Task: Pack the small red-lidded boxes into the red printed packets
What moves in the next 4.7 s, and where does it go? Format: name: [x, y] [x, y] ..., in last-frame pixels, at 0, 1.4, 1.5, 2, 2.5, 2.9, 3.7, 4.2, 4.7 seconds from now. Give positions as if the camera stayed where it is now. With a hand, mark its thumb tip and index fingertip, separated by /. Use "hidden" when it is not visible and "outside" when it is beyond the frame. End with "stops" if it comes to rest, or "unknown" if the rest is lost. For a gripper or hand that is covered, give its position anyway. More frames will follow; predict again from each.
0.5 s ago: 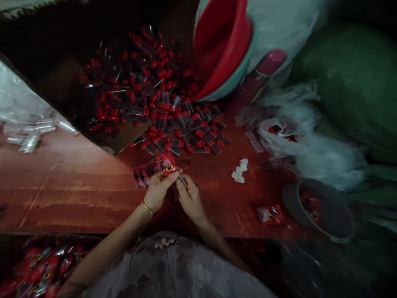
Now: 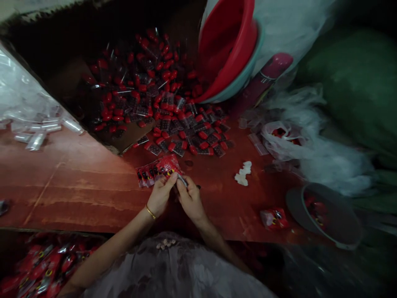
red printed packet: [172, 168] [55, 181] stops
small red-lidded clear box: hidden [194, 163] [197, 167] [188, 171] [189, 174] [189, 174] [192, 172] [181, 187] [182, 184]
left hand: [177, 174]/[180, 181] [171, 172]/[174, 166] [169, 172]/[173, 167] [164, 172]/[166, 167] [163, 169]/[165, 161] [169, 177]/[168, 179] [166, 166]/[163, 170] [168, 171]/[165, 175] [176, 176]/[172, 172]
right hand: [178, 181]/[174, 181] [189, 161]/[187, 162] [192, 165]/[190, 164] [187, 171]/[188, 163] [168, 172]/[166, 167] [173, 173]/[175, 186] [193, 178]/[192, 172] [186, 192]/[182, 191] [182, 186]/[177, 186]

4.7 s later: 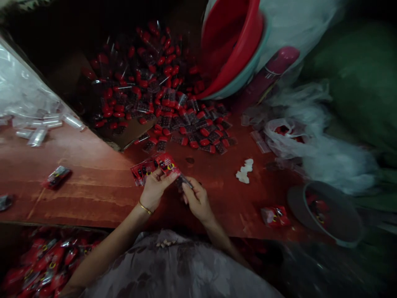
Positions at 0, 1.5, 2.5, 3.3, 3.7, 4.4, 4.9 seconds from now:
red printed packet: [167, 166] [156, 168] [67, 182] stops
small red-lidded clear box: [183, 180] [168, 178] hidden hidden hidden hidden hidden
red printed packet: hidden hidden [157, 166] [138, 172] [136, 173] [135, 173] [141, 168]
stack of red printed packets: [141, 172] [141, 172] [145, 170] [130, 178] [127, 179] [122, 181] [127, 173]
left hand: [177, 173]/[173, 169] [168, 170]/[172, 170] [148, 176]/[146, 163] [139, 181]/[129, 168] [137, 182]/[130, 170] [124, 176]/[121, 164] [139, 173]/[138, 168]
right hand: [184, 183]/[179, 182] [170, 183]/[168, 183] [167, 157]/[170, 151] [141, 163]/[143, 159] [140, 163]/[143, 160] [138, 168]/[140, 163] [157, 173]/[156, 170]

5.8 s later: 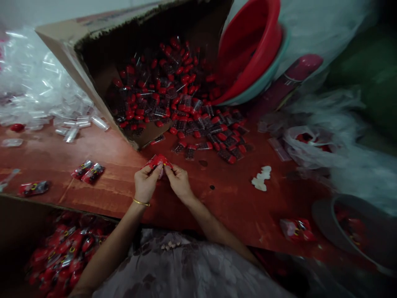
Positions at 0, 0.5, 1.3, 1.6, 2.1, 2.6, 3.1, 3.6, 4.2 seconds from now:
red printed packet: [159, 163] [163, 163] [165, 164] [171, 165] [172, 167] [172, 164] [172, 163] [188, 176] [182, 165]
small red-lidded clear box: hidden [189, 152] [193, 158] [185, 182] [185, 179] [188, 175] [187, 175] [188, 175] [190, 174]
left hand: [163, 166]/[163, 167] [167, 163]/[166, 162] [165, 158]/[165, 163] [171, 162]/[168, 170] [177, 168]/[174, 165] [181, 170]/[182, 172] [183, 170]/[183, 170] [195, 187]/[191, 189] [188, 173]/[195, 174]
right hand: [166, 166]/[162, 170] [171, 165]/[171, 175] [194, 162]/[196, 161] [190, 184]/[192, 182] [187, 180]/[188, 180] [186, 179]/[187, 178] [187, 179]/[187, 175] [191, 165]/[193, 168] [192, 180]/[190, 193]

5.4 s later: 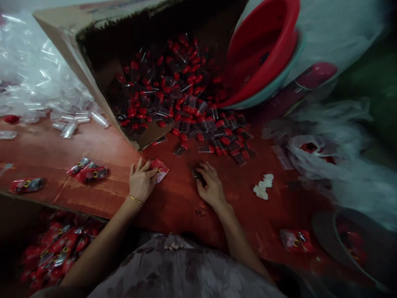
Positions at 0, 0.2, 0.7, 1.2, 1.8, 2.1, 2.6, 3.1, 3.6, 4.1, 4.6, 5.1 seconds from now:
red printed packet: [159, 170] [159, 170] [162, 167] [155, 170] [155, 170] [155, 170] [155, 170] [155, 170] [157, 169] [169, 169] [176, 174] [175, 175]
crumpled white tissue: [263, 186] [263, 186] [263, 186] [263, 186] [268, 187] [266, 192] [132, 182] [125, 155] [124, 159] stops
left hand: [158, 173]/[159, 169] [158, 172]/[159, 168] [167, 172]/[166, 164] [259, 195]/[263, 185] [271, 186]/[275, 177] [271, 185]/[268, 184] [135, 182]/[135, 177] [146, 163]/[144, 157] [156, 169]/[158, 166] [168, 174]/[171, 166] [177, 177]/[178, 174] [177, 177]/[177, 178]
right hand: [199, 179]/[195, 171] [194, 178]/[191, 173] [242, 183]/[242, 178] [277, 211]/[272, 203] [278, 212]/[273, 206] [272, 209]/[269, 205] [266, 207]/[264, 205] [262, 203]/[262, 201] [265, 204]/[264, 201] [180, 180]/[176, 177] [185, 178]/[183, 188] [183, 178]/[179, 184]

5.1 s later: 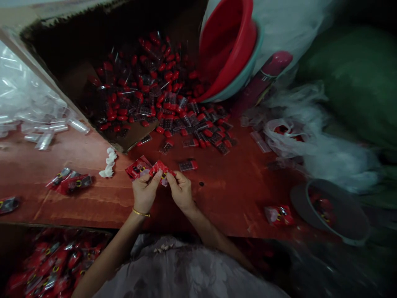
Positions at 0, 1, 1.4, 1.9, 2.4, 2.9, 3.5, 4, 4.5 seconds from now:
red printed packet: [160, 172] [159, 172] [160, 174] [165, 179] [162, 176] [160, 175] [155, 171] [151, 179] [76, 193]
small red-lidded clear box: [188, 166] [193, 175] [194, 180] [180, 193] [180, 186] [175, 188] [171, 181] hidden hidden
left hand: [162, 174]/[163, 175] [158, 169]/[157, 174] [159, 171]/[155, 177] [164, 176]/[162, 180] [169, 181]/[165, 176] [174, 183]/[178, 178] [164, 177]/[169, 175] [164, 184]/[167, 186] [89, 192]/[92, 186]
right hand: [168, 174]/[166, 181] [189, 181]/[197, 171] [194, 186]/[193, 177] [182, 198]/[180, 196] [177, 189]/[175, 185] [169, 190]/[166, 189] [166, 186]/[164, 182] [161, 188]/[170, 191] [159, 155]/[160, 145]

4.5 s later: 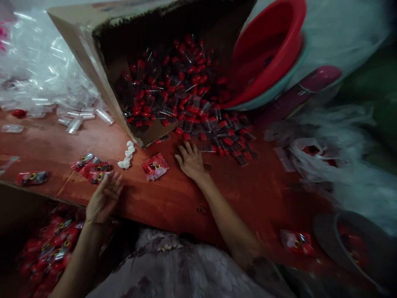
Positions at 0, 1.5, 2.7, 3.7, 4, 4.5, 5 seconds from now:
red printed packet: [100, 177] [96, 188] stops
red printed packet: [155, 167] [168, 173] [172, 173] [181, 184] [179, 179] [180, 173] [179, 173]
small red-lidded clear box: hidden [205, 175] [200, 181] [193, 197] [195, 194] [193, 187] [189, 183]
left hand: [108, 178]/[112, 174] [175, 180]/[175, 179] [175, 170]/[172, 171] [182, 181]/[180, 180] [187, 186]/[181, 179] [186, 181]/[190, 183] [187, 182]/[187, 187]
right hand: [177, 155]/[179, 145] [181, 176]/[180, 188] [198, 185]/[204, 174] [192, 202]/[190, 205] [189, 198]/[187, 198] [190, 189]/[188, 191] [187, 185]/[189, 189]

